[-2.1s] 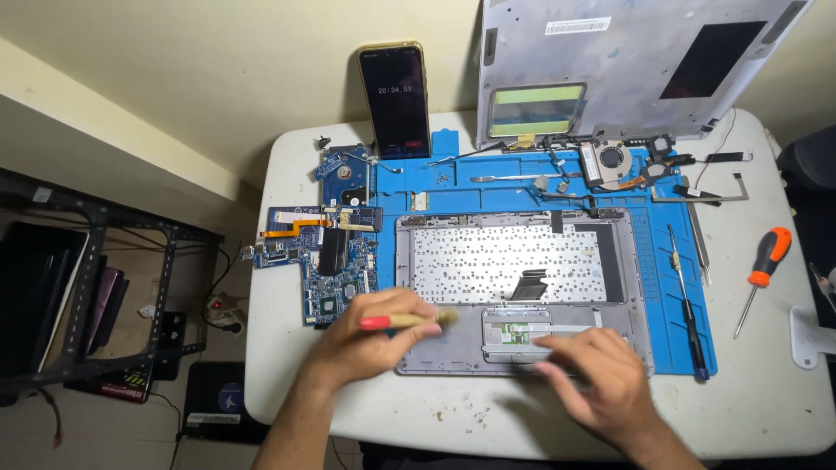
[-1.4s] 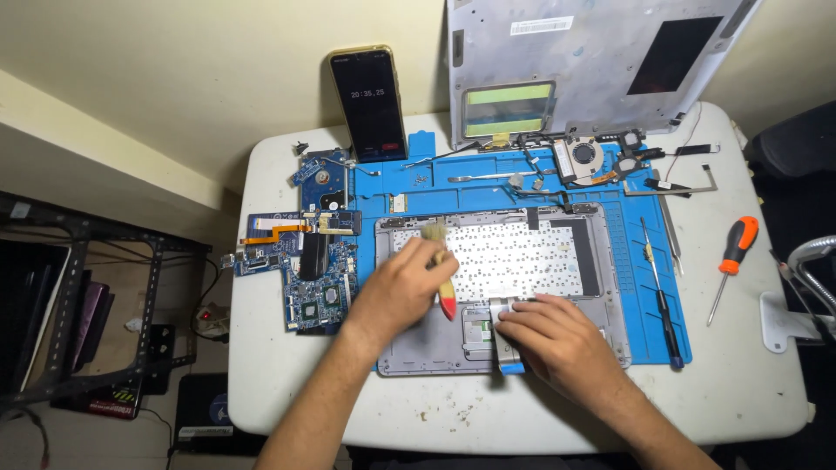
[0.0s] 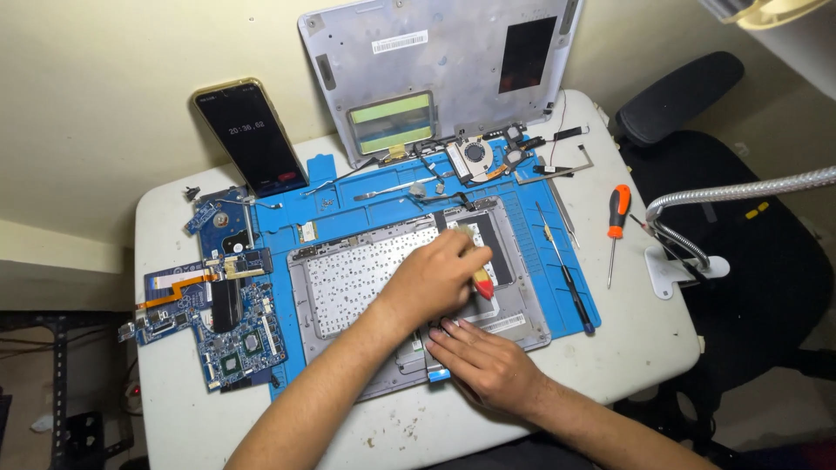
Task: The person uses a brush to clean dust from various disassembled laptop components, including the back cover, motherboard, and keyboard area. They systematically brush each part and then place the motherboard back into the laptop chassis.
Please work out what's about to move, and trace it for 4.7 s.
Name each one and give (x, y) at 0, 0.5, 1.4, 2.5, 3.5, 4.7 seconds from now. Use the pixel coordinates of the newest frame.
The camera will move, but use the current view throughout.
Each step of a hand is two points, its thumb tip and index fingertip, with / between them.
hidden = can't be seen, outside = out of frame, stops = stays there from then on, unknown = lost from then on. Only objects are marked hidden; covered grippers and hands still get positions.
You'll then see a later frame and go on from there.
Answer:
wooden brush with red tip: (477, 270) (530, 278) (507, 225) (398, 262) (337, 267) (422, 404)
black keyboard ribbon cable: (434, 358) (438, 365) (431, 350) (430, 344) (428, 344) (420, 309)
left hand: (457, 273)/(475, 262) (554, 293)/(527, 297) (493, 225)/(500, 225) (417, 264)/(413, 269) (356, 273)/(358, 266) (451, 398)/(450, 395)
right hand: (449, 357)/(429, 345) (451, 364)/(431, 347) (444, 367)/(427, 350) (445, 366)/(427, 347) (443, 368)/(425, 348) (499, 278)/(494, 267)

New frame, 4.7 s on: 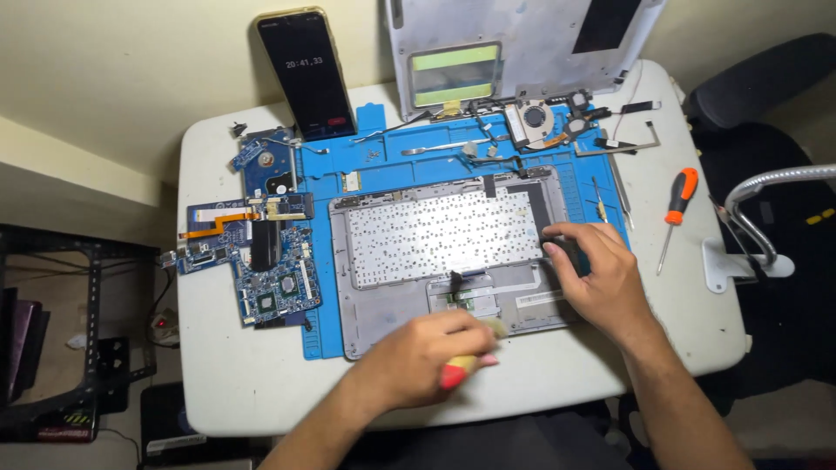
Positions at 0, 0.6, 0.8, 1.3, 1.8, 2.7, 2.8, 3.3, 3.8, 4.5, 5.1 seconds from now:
wooden brush with red tip: (468, 358) (548, 310) (551, 328) (505, 304) (424, 136) (469, 131) (448, 131) stops
blue laptop motherboard: (265, 285) (265, 285) (265, 285) (265, 285) (265, 285) (265, 285) (265, 285) (263, 272) (271, 279) (250, 307) (338, 295)
left hand: (495, 356)/(493, 354) (558, 328)/(562, 306) (564, 323)/(569, 338) (502, 336)/(502, 341) (396, 149)/(413, 133) (415, 156)/(462, 124) (416, 177)/(443, 159) (257, 283)/(226, 294) (321, 274)/(231, 267) (309, 312)/(214, 321) (405, 323)/(300, 329)
right hand: (551, 246)/(547, 234) (606, 222)/(587, 209) (609, 223)/(597, 207) (574, 234)/(574, 210) (545, 242)/(541, 226) (546, 253)/(534, 234) (541, 254)/(536, 227) (512, 282)/(523, 274) (503, 298)/(513, 296) (526, 267)/(537, 288) (594, 291)/(588, 269)

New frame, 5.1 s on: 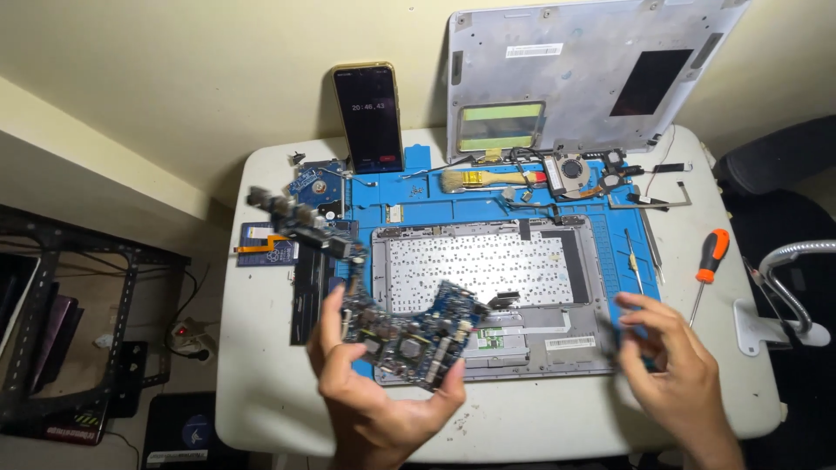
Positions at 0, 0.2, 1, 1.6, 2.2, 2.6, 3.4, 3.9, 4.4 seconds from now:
blue laptop motherboard: (385, 324) (507, 319) (613, 324) (609, 311) (581, 300) (586, 297) (620, 314) (598, 304) (606, 306)
left hand: (453, 357)/(363, 353) (565, 370)/(480, 333) (533, 281)/(526, 238) (495, 206)/(528, 223) (478, 234)/(488, 231) (477, 239)/(490, 234) (460, 237)/(478, 233) stops
right hand: (627, 344)/(623, 322) (593, 380)/(585, 340) (674, 334)/(647, 307) (677, 313)/(646, 281) (641, 305)/(615, 282) (666, 297)/(624, 280) (524, 338)/(517, 319) (511, 338)/(501, 308) (511, 337)/(504, 297)

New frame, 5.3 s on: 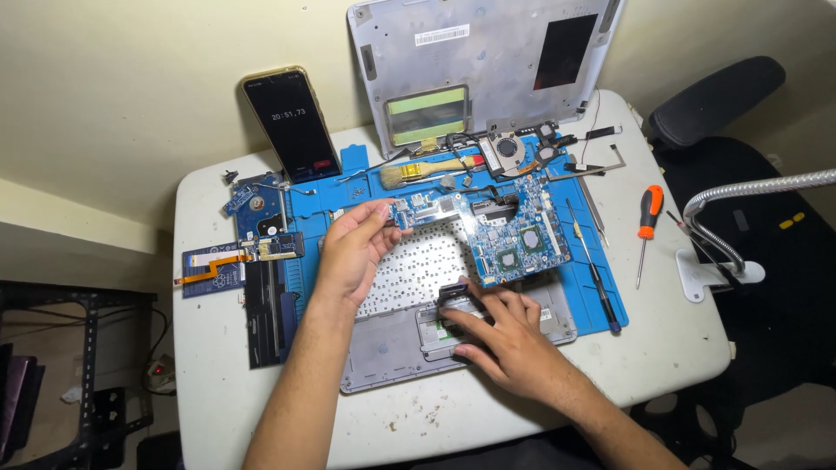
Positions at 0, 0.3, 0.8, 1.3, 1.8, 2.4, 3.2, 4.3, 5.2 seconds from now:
blue laptop motherboard: (499, 236) (505, 260) (510, 260) (507, 259) (503, 257) (499, 251) (498, 251) (495, 253) (487, 253)
black keyboard ribbon cable: (455, 295) (458, 323) (453, 279) stops
left hand: (385, 213)/(391, 200) (401, 228)/(407, 219) (412, 232)/(419, 224) (428, 252)/(414, 220) (423, 249)/(411, 222) (419, 241)/(407, 216) stops
right hand: (458, 351)/(445, 314) (469, 363)/(467, 343) (516, 363)/(496, 336) (552, 302)/(565, 260) (550, 283)/(560, 260) (576, 273)/(562, 255) (526, 316)/(528, 293) (534, 297)/(538, 275) (527, 236)/(498, 209)

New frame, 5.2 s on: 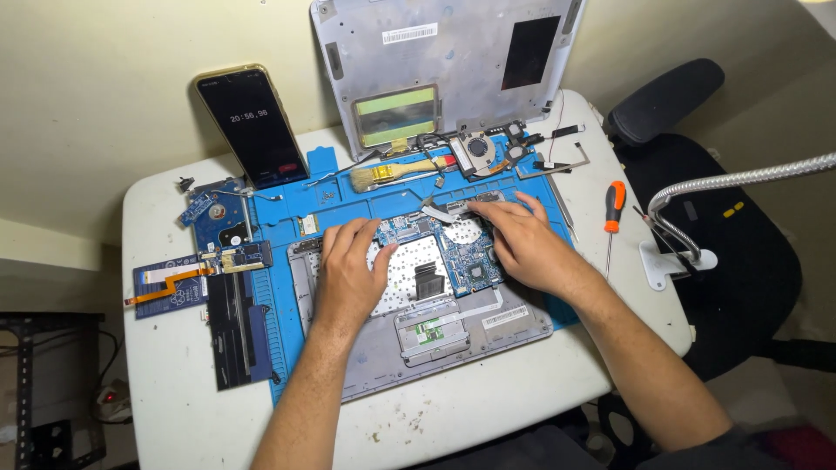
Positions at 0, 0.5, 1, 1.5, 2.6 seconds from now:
left hand: (395, 245)/(379, 223) (395, 243)/(380, 221) (397, 241)/(383, 215) (399, 240)/(385, 220) (389, 254)/(402, 220)
right hand: (501, 235)/(471, 209) (489, 246)/(468, 237) (485, 247)/(463, 240) (466, 254)/(466, 246) (454, 272)/(461, 245)

